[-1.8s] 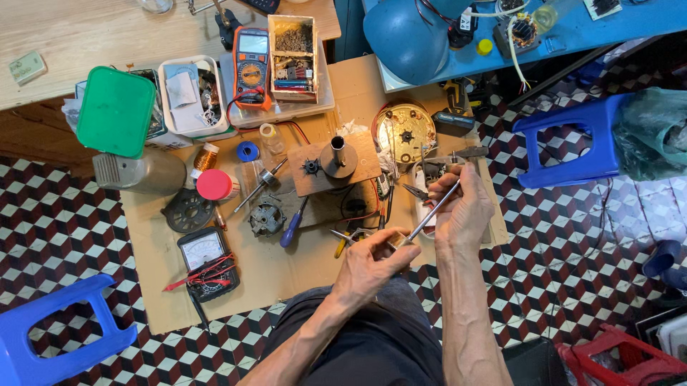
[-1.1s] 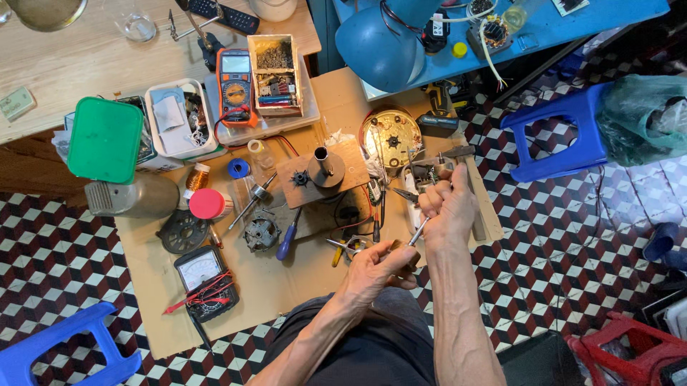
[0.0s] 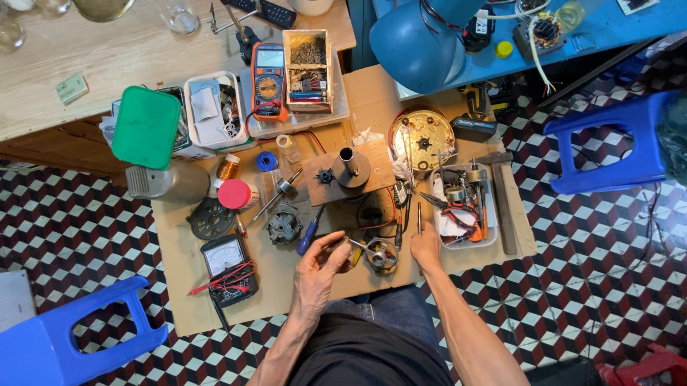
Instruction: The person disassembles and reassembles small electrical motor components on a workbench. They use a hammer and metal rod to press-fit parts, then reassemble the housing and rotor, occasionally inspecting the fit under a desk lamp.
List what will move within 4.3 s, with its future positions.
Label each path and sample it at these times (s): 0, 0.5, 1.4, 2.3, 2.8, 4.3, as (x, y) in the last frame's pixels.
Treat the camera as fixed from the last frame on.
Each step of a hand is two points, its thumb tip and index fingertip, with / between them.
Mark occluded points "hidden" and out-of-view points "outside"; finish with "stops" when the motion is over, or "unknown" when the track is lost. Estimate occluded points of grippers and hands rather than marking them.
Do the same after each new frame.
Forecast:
long steel shaft: (420, 222) (410, 235) stops
cylindrical rotor core: (335, 257) (312, 259) (295, 269) (297, 268) (305, 256) (349, 171)
metal tube with round base: (350, 166) (350, 166) (352, 165) (353, 165) (355, 163) (325, 271)
left hand: (345, 249)/(344, 237) (304, 256)/(316, 256) (284, 265)/(296, 266) (285, 264)/(298, 267) (294, 252)/(305, 255) (362, 179)/(346, 155)
right hand: (415, 224)/(419, 216) (361, 178)/(368, 144) (362, 175)/(361, 167) (359, 185)/(353, 175) (364, 183)/(363, 160) (335, 280)/(333, 256)

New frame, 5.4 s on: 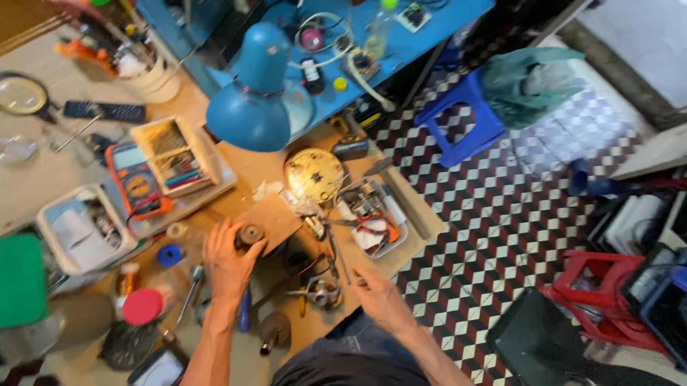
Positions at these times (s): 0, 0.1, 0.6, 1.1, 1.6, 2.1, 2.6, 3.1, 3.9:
red and black pliers: (361, 224) (361, 224) (361, 224) (361, 224) (361, 224) (361, 224) (361, 224) (366, 229) (390, 239)
left hand: (263, 241)/(241, 222) (263, 240)/(240, 223) (267, 243)/(239, 219) (235, 252)/(230, 253) (350, 264)/(347, 256) (346, 223)/(338, 211) (348, 217)/(341, 203) (357, 241)/(354, 232) (364, 230)/(362, 227)
right hand: (352, 287)/(354, 266) (364, 283)/(365, 263) (382, 216)/(382, 212) (399, 188)/(405, 180) (386, 182)/(395, 181) (395, 192)/(402, 184) (391, 197)/(399, 187) (370, 241)/(361, 220) (388, 244)/(392, 229)

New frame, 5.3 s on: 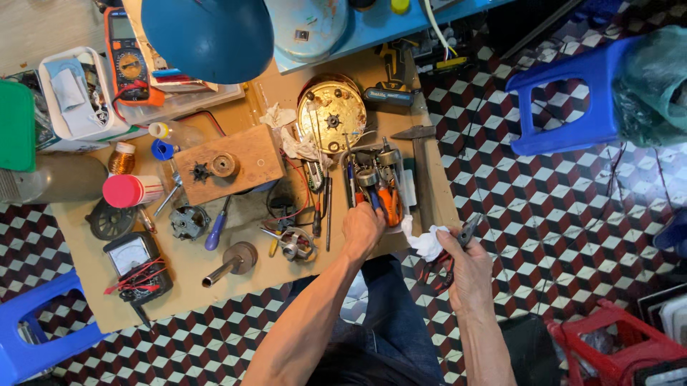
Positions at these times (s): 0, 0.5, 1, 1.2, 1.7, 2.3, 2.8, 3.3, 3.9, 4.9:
wooden-handled hammer: (422, 172) (422, 172) (422, 172) (419, 167) (420, 161) (402, 217) (361, 245) (331, 237) (221, 170) (239, 164)
red and black pliers: (451, 253) (431, 218) (361, 206) (361, 206) (361, 206) (361, 206) (361, 206) hidden hidden hidden
white rag: (426, 241) (405, 230) (373, 208) (373, 208) (373, 208) (373, 208) (373, 208) (373, 208) hidden hidden
thin metal punch: hidden (374, 228) (337, 218) (336, 223) (235, 265) (140, 185) (166, 159) (195, 154) (207, 157) (182, 152)
left hand: (384, 203)/(372, 213) (377, 221)/(374, 229) (349, 239)/(349, 231) (346, 244)/(346, 232) (240, 269)/(244, 250) (116, 180)/(136, 166) (174, 162)/(171, 149) (202, 160)/(200, 149) (213, 163)/(206, 153) (188, 156)/(189, 148)
right hand: (443, 235)/(444, 229) (411, 212)/(412, 207) (387, 185)/(391, 178) (407, 165)/(426, 155) (404, 153)/(412, 163) (388, 232)/(390, 226) (345, 259)/(347, 255) (315, 251)/(324, 244) (216, 203)/(233, 171) (228, 188)/(243, 161)

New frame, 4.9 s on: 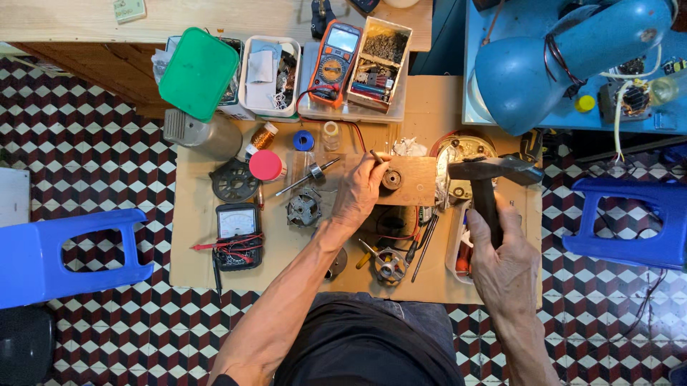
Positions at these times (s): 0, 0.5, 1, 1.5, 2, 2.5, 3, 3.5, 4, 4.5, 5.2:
wooden-handled hammer: (484, 197) (471, 198) (440, 190) (436, 178) (497, 196) (478, 202) (480, 188) (501, 187) (484, 208) (463, 205) (482, 185)
thin metal punch: (378, 160) (384, 168) (397, 169) (397, 168) (392, 169) (397, 172) (405, 175) (385, 164) (393, 175) (402, 180) (386, 164)
left hand: (384, 165)/(385, 158) (392, 173)/(393, 168) (397, 177)/(398, 167) (399, 176)/(396, 166) (396, 174)/(398, 165) (402, 179)/(401, 171) (404, 181)/(405, 173) (389, 171)/(392, 168) (397, 183)/(400, 178) (403, 186)/(402, 181) (390, 172)/(392, 167)
right hand: (473, 214)/(483, 195) (461, 217)/(469, 197) (437, 209)/(447, 178) (443, 202)/(448, 179) (486, 212)/(496, 192) (467, 219)/(477, 197) (468, 214)/(483, 182) (485, 209)/(501, 184) (473, 227)/(481, 208) (454, 222)/(465, 194) (472, 210)/(486, 183)

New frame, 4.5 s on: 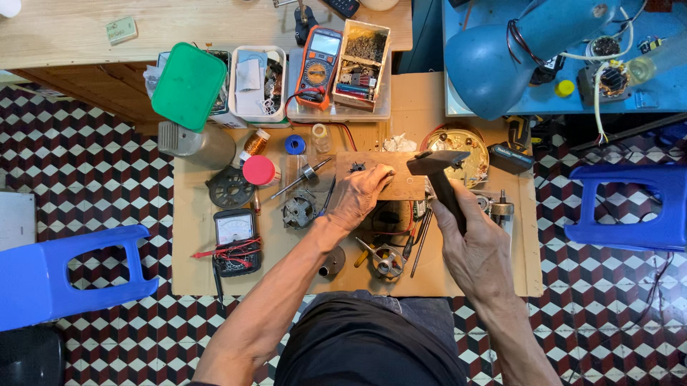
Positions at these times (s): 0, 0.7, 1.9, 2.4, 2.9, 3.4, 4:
wooden-handled hammer: (442, 189) (459, 168) (452, 179) (470, 173) (520, 193) (457, 202) (451, 180)
thin metal punch: (389, 173) (372, 159) (390, 166) (392, 168) (357, 153) (375, 166) (390, 172)
left hand: (390, 179)/(389, 174) (377, 166)/(378, 161) (391, 174)/(389, 168) (392, 176)/(391, 168) (365, 158)/(367, 152) (382, 171)/(383, 166) (391, 178)/(390, 172)
right hand: (436, 206)/(445, 179) (451, 193)/(465, 167) (444, 200)/(454, 175) (439, 178)/(454, 155) (507, 207)/(522, 190) (447, 219)/(457, 197) (444, 205)/(458, 173)

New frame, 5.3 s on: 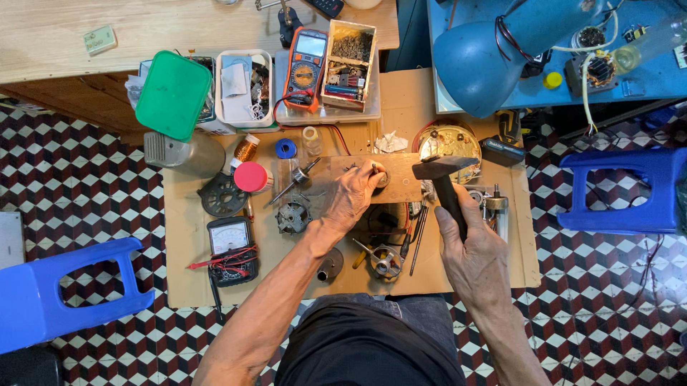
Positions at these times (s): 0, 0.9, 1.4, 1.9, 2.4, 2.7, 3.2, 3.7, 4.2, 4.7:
long steel shaft: (418, 242) (418, 242) (418, 242) (418, 242) (418, 242) (418, 242) (422, 232) (447, 261) (484, 219) (511, 191)
cylindrical rotor core: (380, 178) (380, 178) (380, 178) (380, 178) (380, 178) (380, 178) (380, 178) (380, 178) (379, 178) (405, 167)
wooden-handled hammer: (447, 193) (454, 184) (589, 230) (544, 221) (515, 207) (510, 203) stops
thin metal punch: (375, 169) (385, 176) (388, 165) (413, 228) (430, 225) stops
left hand: (381, 176)/(379, 171) (385, 182)/(383, 176) (398, 173)/(396, 169) (435, 236)/(424, 236) (448, 231)/(434, 224) (407, 280)/(406, 277) (379, 285)/(382, 274) (373, 217)/(370, 201) (379, 191)/(374, 169) (416, 182)/(405, 157)
right hand: (438, 214)/(448, 187) (425, 194)/(440, 169) (568, 248)/(579, 246) (534, 230)/(548, 223) (513, 214)/(519, 198) (482, 240)/(476, 238) (411, 247)/(422, 247) (450, 272)/(449, 258) (491, 222)/(487, 209) (569, 192)/(545, 186)

